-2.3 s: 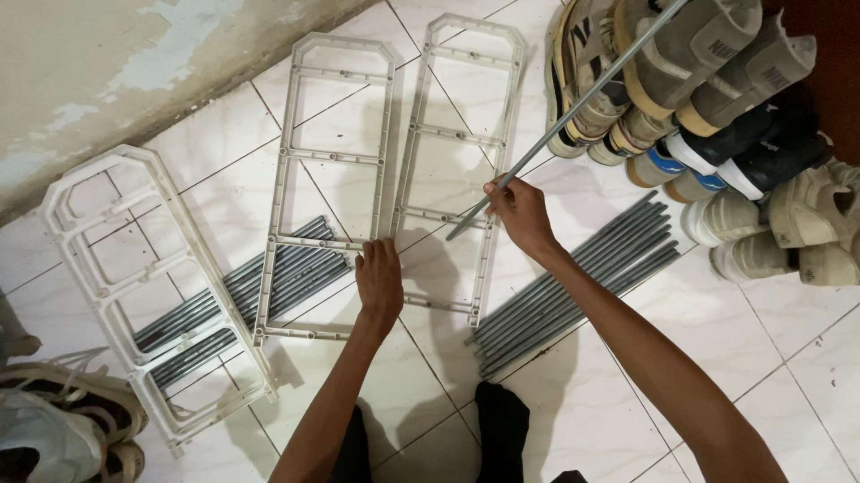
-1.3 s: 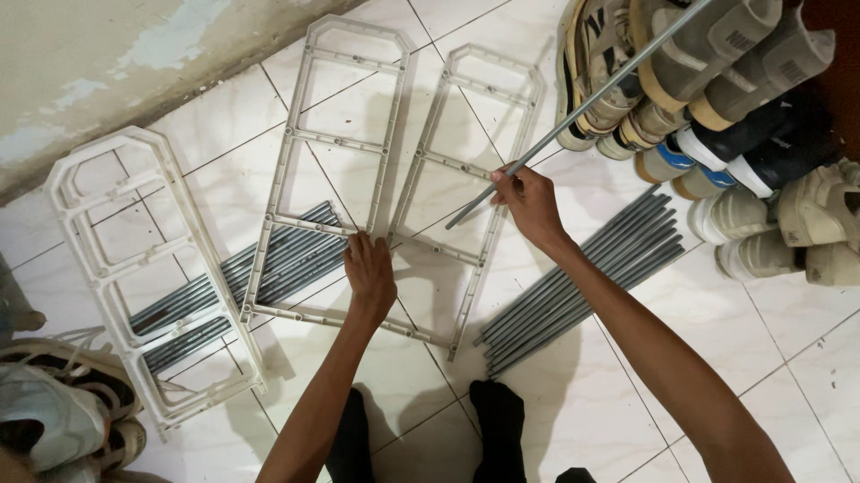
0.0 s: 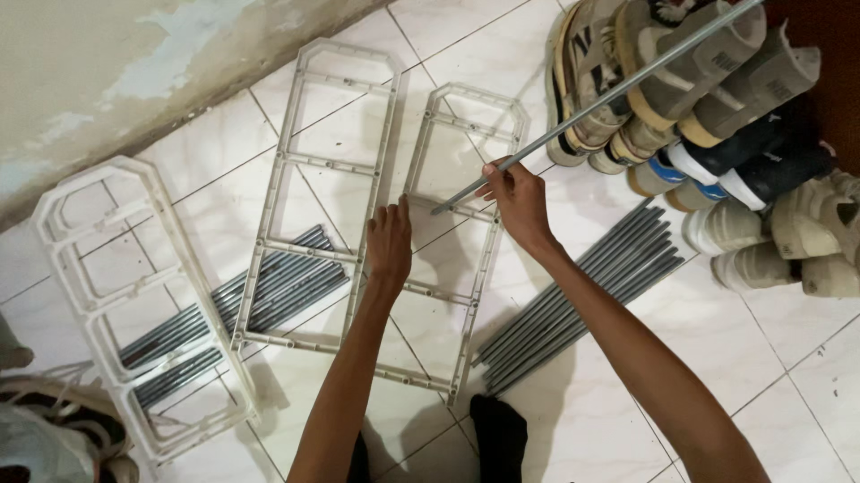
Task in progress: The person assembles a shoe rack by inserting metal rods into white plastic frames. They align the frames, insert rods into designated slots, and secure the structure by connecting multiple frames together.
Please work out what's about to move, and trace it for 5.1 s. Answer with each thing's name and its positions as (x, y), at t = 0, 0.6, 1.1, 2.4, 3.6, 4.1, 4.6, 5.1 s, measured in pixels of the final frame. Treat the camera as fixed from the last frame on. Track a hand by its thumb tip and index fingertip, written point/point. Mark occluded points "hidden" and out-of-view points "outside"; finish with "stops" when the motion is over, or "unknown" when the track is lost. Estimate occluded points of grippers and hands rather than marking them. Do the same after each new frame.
white plastic rack frame: (443, 241) (441, 283) (442, 295) (446, 295) (446, 292) (444, 288) (446, 275) (446, 275)
gray metal rod: (598, 103) (602, 87) (572, 101) (490, 68) (455, 71) (446, 60) (433, 43) (433, 43)
left hand: (396, 241)/(399, 196) (407, 247)/(409, 214) (412, 233)/(408, 223) (426, 174)/(424, 164) (428, 163)/(428, 161) (425, 166)/(420, 167) (480, 197)/(479, 193) (563, 261)/(558, 257)
right hand: (487, 167)/(484, 174) (471, 164)/(475, 162) (460, 167)/(467, 159) (434, 147)/(437, 142) (427, 148)/(431, 142) (427, 146)/(434, 145) (508, 176)/(508, 176) (602, 238)/(604, 241)

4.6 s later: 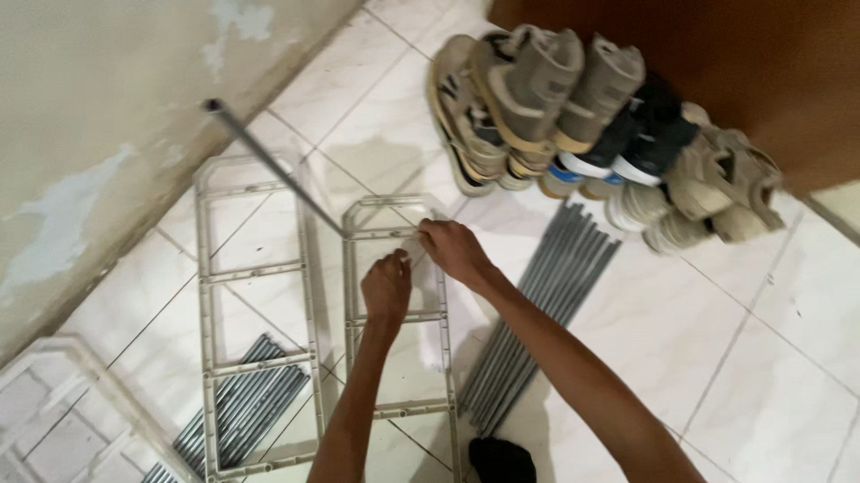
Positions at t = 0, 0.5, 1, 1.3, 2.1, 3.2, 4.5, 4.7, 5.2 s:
gray metal rod: hidden hidden hidden (542, 282) (546, 240) (496, 167) (459, 186) (431, 175) (362, 157)
left hand: (406, 261)/(404, 256) (506, 289)/(500, 287) (513, 292)/(504, 297) (519, 295)/(504, 296) (490, 266)/(492, 258) (369, 263)/(364, 250) (379, 274)/(374, 242) stops
right hand: (421, 237)/(423, 236) (532, 256)/(535, 257) (530, 266)/(537, 264) (523, 267)/(533, 265) (502, 245)/(505, 255) (418, 213)/(421, 212) (401, 223)/(409, 218) (389, 222)/(400, 217) (369, 221)/(377, 219)

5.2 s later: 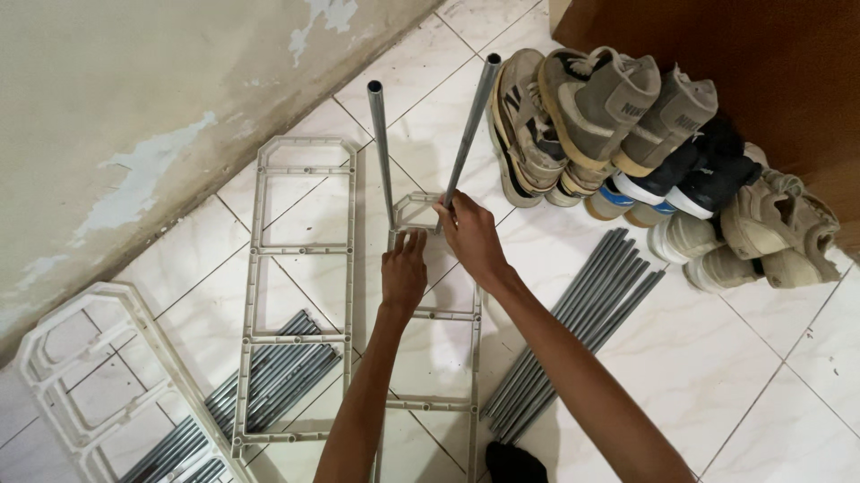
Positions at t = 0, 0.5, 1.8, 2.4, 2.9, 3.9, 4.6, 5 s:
gray metal rod: (468, 138) (468, 161) (470, 159) (463, 144) (453, 125) stops
gray metal rod: hidden hidden hidden hidden hidden (547, 291) (565, 271) (579, 242)
left hand: (418, 263)/(421, 232) (418, 262)/(426, 232) (436, 226)/(432, 231) (430, 231)/(425, 235) (492, 250)/(490, 249) (542, 293)/(535, 293) (547, 289)/(542, 282) (541, 265)/(543, 259)
right hand: (436, 206)/(442, 205) (437, 213)/(445, 214) (437, 213)/(439, 213) (435, 210)/(444, 218) (517, 226)/(517, 222) (563, 265)/(566, 262) (569, 252)/(574, 260) (589, 226)/(591, 234)

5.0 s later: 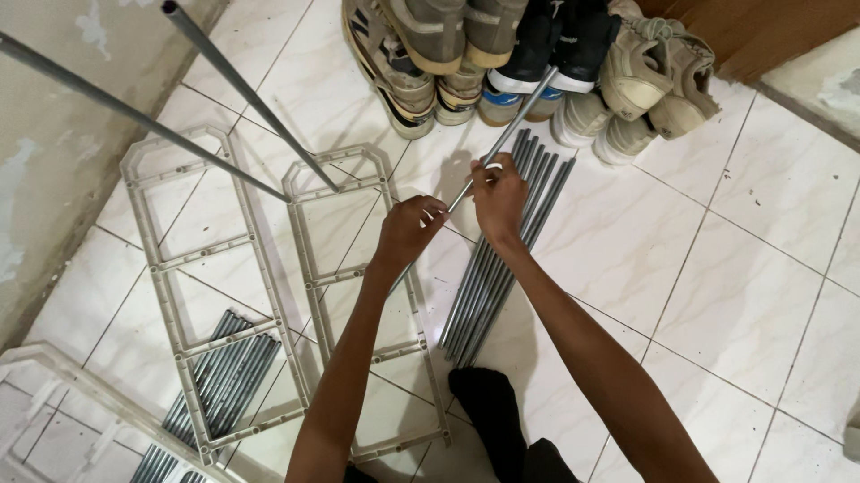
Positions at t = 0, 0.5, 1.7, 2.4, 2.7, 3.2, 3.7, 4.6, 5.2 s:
white plastic rack frame: (363, 301) (363, 301) (363, 301) (363, 301) (363, 301) (363, 301) (363, 301) (363, 301) (346, 290)
gray metal rod: (473, 181) (422, 139) (403, 22) (372, 62) (339, 87) (361, 62) (361, 69) (360, 66) (320, 28)
left hand: (444, 216)/(445, 209) (396, 210)/(390, 199) (362, 195)/(348, 166) (371, 201)/(368, 183) (375, 202)/(367, 179) (382, 209)/(362, 173) (382, 206)/(362, 172) (373, 227)/(363, 202) (348, 258)/(352, 251)
right hand: (476, 163)/(482, 170) (405, 157)/(409, 162) (363, 143)/(371, 135) (360, 155)/(366, 144) (350, 161)/(360, 158) (352, 147)/(360, 137) (356, 151)/(360, 141) (357, 152)/(363, 145) (379, 251)/(381, 237)

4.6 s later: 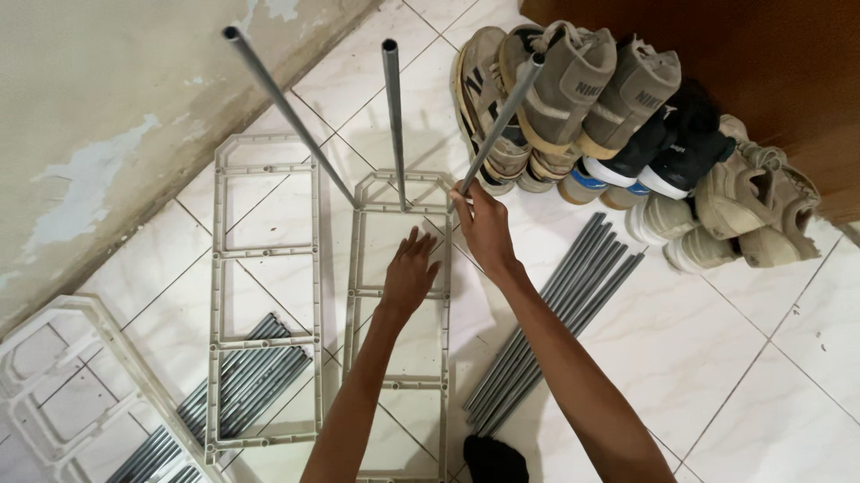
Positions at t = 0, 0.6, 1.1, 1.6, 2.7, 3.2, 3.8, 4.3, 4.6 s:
white plastic rack frame: (398, 325) (398, 320) (396, 300) (388, 268) stops
gray metal rod: (497, 130) (471, 91) stops
gray metal rod: hidden hidden hidden hidden hidden (542, 281) (550, 258) (505, 232) (485, 199)
left hand: (438, 263)/(434, 238) (407, 287)/(412, 281) (403, 275)/(409, 265) (416, 276)/(416, 257) (525, 288)/(529, 285) (535, 282)/(525, 285) (528, 281)/(523, 273) (468, 255)/(464, 255) (414, 255)/(414, 245)
right hand: (454, 196)/(460, 190) (442, 290)/(447, 277) (436, 309)/(442, 275) (426, 285)/(439, 248) (540, 269)/(550, 250) (542, 270)/(552, 250) (544, 253)/(568, 241) (504, 226)/(512, 225) (448, 222)/(453, 216)

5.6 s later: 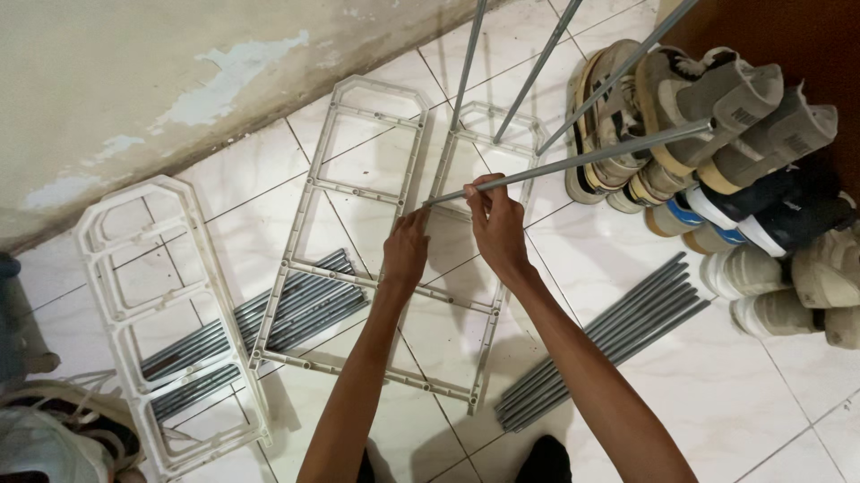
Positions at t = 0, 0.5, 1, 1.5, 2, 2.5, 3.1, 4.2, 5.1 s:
gray metal rod: (567, 164) (547, 142) (441, 112) (448, 123) (444, 121) (431, 131) stops
gray metal rod: hidden hidden hidden hidden hidden hidden hidden (632, 294) (627, 222)
left hand: (425, 239)/(425, 205) (423, 237)/(424, 205) (426, 208)/(424, 193) (428, 203)/(423, 199) (427, 203)/(424, 194) (473, 225)/(465, 227) (601, 297)/(605, 290) (614, 306)/(608, 297) (550, 257)/(550, 244)
right hand: (468, 189)/(473, 189) (459, 182)/(466, 179) (425, 180)/(434, 177) (422, 182)/(434, 181) (422, 179)/(433, 177) (491, 206)/(501, 204) (630, 282)/(634, 282) (645, 285)/(664, 273) (608, 216)/(594, 228)

